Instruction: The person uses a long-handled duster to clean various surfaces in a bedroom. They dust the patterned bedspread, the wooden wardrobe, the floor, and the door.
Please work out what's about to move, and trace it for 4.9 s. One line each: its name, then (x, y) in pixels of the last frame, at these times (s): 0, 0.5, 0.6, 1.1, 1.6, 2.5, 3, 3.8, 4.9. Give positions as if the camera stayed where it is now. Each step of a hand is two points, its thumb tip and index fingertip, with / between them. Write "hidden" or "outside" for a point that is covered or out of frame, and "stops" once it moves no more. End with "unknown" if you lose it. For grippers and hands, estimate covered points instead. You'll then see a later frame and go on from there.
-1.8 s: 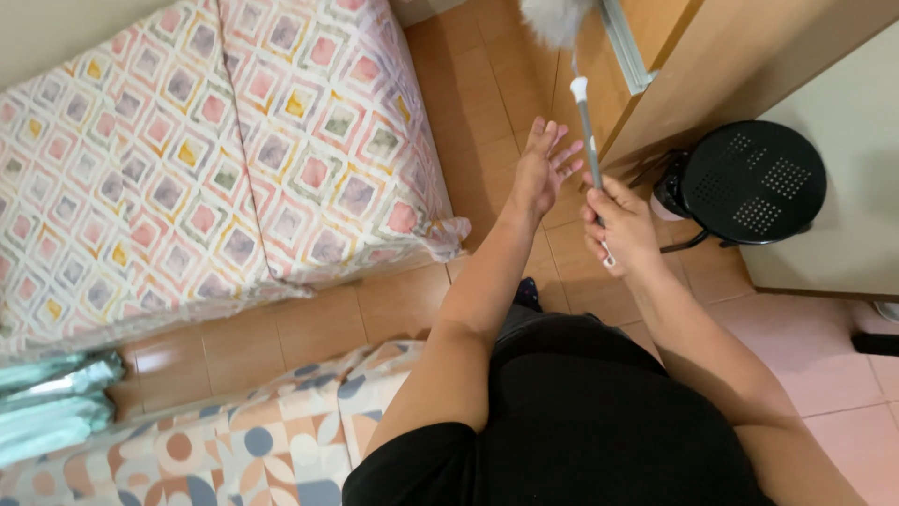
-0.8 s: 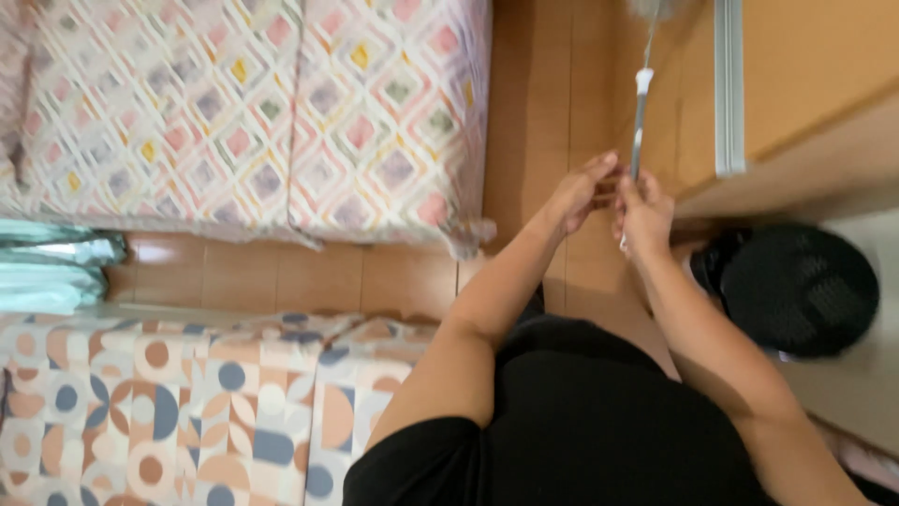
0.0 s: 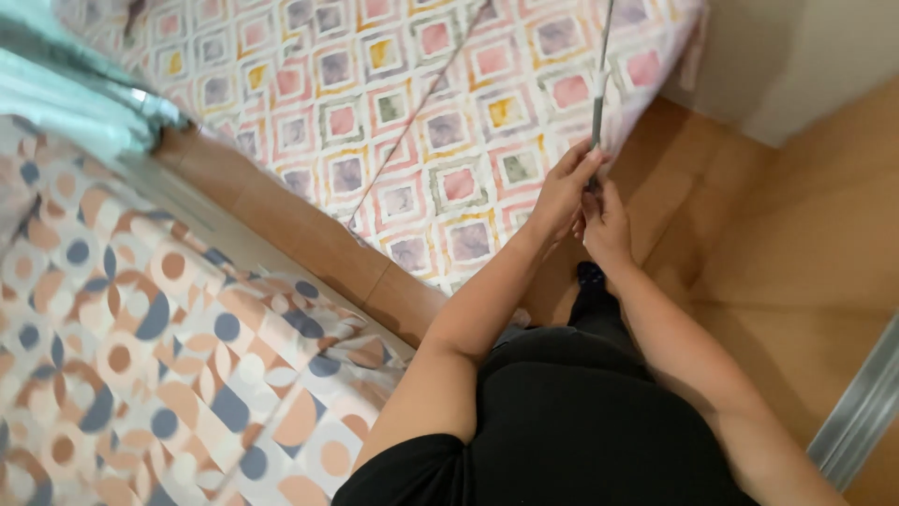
gray long-handled duster: (600, 84) (568, 56) (569, 26) outside (781, 85) (761, 85) (580, 98) (528, 74) (407, 148)
left hand: (595, 152)/(601, 141) (537, 146)/(531, 145) (538, 144)/(534, 145) (591, 113)/(589, 119) (656, 85)/(657, 89) (600, 115)/(600, 119) (512, 207)/(514, 207) (463, 215)/(467, 213) (454, 168)/(457, 170)
right hand: (588, 191)/(590, 175) (595, 141)/(594, 143) (617, 96)/(618, 100) (820, 12)/(824, 22) (825, 144)/(827, 152) (770, 171)/(765, 181) (625, 152)/(623, 145) (571, 149)/(567, 139) (482, 126)/(474, 125)

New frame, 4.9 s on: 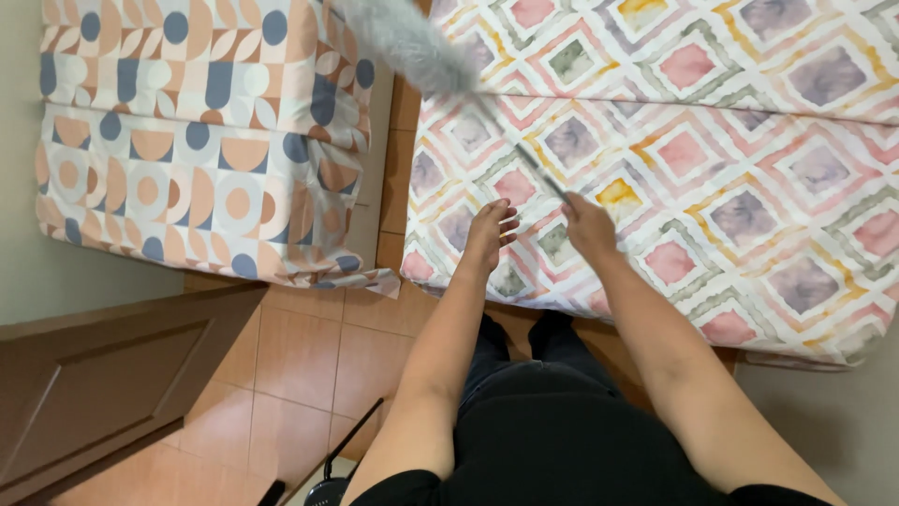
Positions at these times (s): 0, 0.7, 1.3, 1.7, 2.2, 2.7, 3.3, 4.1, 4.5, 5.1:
gray long-handled duster: (508, 138) (829, 182) (525, 148) (453, 217) (447, 253) (428, 172) (494, 182) (486, 163) (421, 85) (458, 80)
left hand: (504, 204)/(509, 203) (570, 205)/(574, 205) (483, 226)/(490, 225) (467, 238)/(472, 238) (453, 263)/(459, 261) (425, 261)/(432, 257) (367, 260)/(373, 258) (352, 219)/(360, 217) (351, 182)/(358, 181) (304, 128)/(313, 130)
right hand: (568, 208)/(568, 196) (748, 257)/(748, 252) (566, 215)/(567, 206) (530, 259)/(530, 249) (533, 302)/(530, 291) (492, 249)/(489, 243) (499, 260)/(502, 261) (510, 249)/(509, 252) (472, 173)/(474, 173) (452, 141)/(461, 132)

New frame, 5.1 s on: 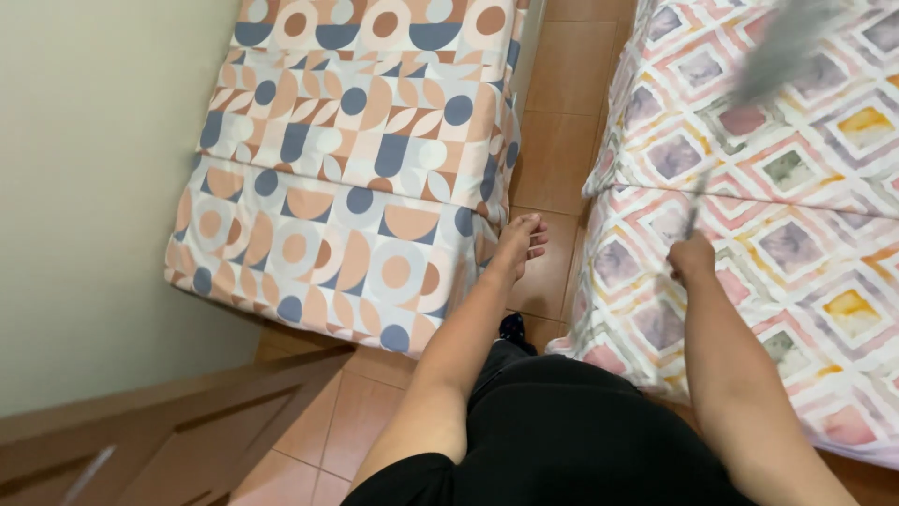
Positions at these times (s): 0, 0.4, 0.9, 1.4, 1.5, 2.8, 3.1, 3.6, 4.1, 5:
gray long-handled duster: (701, 186) (676, 173) (497, 115) (500, 44) (547, 8) outside outside outside outside outside
left hand: (537, 217)/(540, 219) (527, 197)/(531, 199) (474, 155)/(477, 157) (451, 98)/(456, 102) (451, 84)/(457, 89) (402, 13)/(402, 11) (349, 6)/(345, 3) (466, 32)/(459, 20) (488, 37)/(474, 25) outside
right hand: (685, 241)/(692, 233) (637, 252)/(640, 245) (530, 197)/(534, 173) (529, 74)/(521, 57) (563, 57)/(561, 41) outside (483, 8)/(488, 20) (505, 12)/(512, 28) (507, 11)/(515, 24) outside

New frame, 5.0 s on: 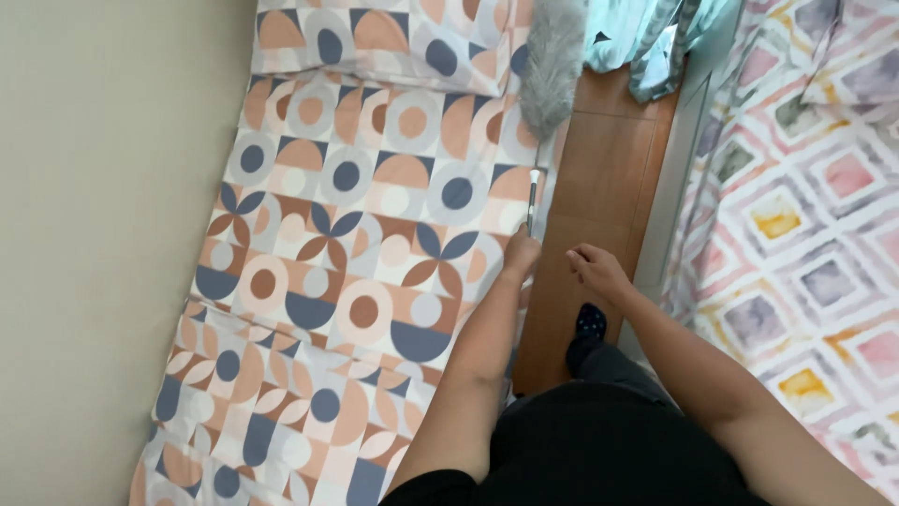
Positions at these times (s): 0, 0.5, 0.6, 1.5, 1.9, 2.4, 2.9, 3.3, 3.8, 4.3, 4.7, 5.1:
gray long-handled duster: (535, 174) (633, 107) (655, 107) (807, 77) outside outside outside outside outside outside outside outside
left hand: (533, 239)/(533, 228) (638, 177)/(644, 172) (652, 171)/(661, 169) (814, 181)/(822, 178) (849, 294)/(857, 286) (778, 389)/(786, 373) (755, 429)/(762, 422) (709, 493)/(717, 489) outside outside outside outside
right hand: (569, 255)/(569, 264) (651, 156)/(636, 175) (661, 150)/(648, 170) (854, 151)/(821, 157) (892, 279)/(879, 278) outside/(763, 498) (694, 492)/(677, 488) outside outside outside outside outside

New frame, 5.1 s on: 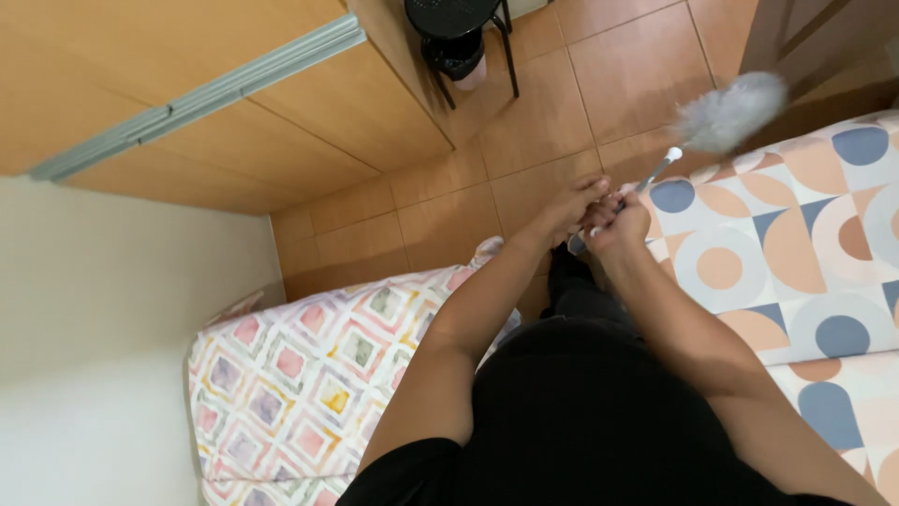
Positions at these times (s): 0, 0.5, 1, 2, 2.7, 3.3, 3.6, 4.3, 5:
gray long-handled duster: (674, 153) (687, 6) outside outside outside outside outside outside (811, 166)
left hand: (601, 183)/(608, 185) (597, 16)/(605, 23) outside outside outside outside outside outside/(736, 9) (810, 134)/(785, 147)
right hand: (629, 189)/(621, 201) (652, 30)/(632, 31) outside outside outside outside outside outside (726, 104)/(734, 124)

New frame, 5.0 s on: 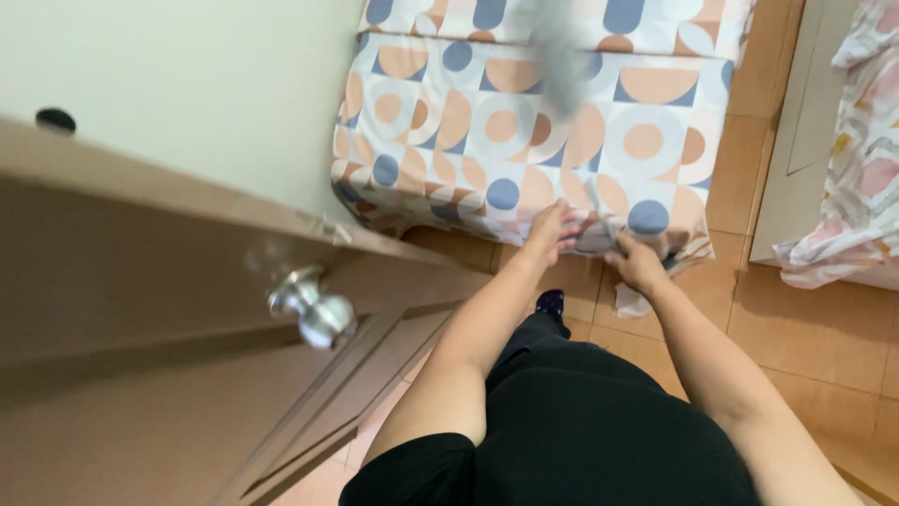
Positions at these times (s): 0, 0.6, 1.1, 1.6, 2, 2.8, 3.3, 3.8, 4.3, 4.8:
gray long-handled duster: (584, 171) (552, 93) (527, 157) (553, 247) (527, 190) (521, 334) (610, 414) (630, 409) (642, 478) outside
brown paneled door: (197, 337) (197, 337) (377, 341) (431, 378) (443, 424) (452, 456) (487, 434) (501, 462) (517, 498) outside
left hand: (565, 199)/(574, 203) (458, 182)/(431, 206) (452, 232)/(429, 267) (497, 348)/(477, 398) (522, 387)/(500, 437) (543, 404)/(536, 459) (624, 426)/(615, 478) (662, 455)/(630, 474) outside outside
right hand: (608, 256)/(607, 236) (620, 141)/(616, 127) (609, 171)/(597, 160) (636, 235)/(617, 228) (610, 215)/(597, 203) (633, 302)/(603, 295) (712, 322)/(671, 334) (701, 328)/(676, 340) (730, 390)/(693, 409) (709, 491)/(676, 505)

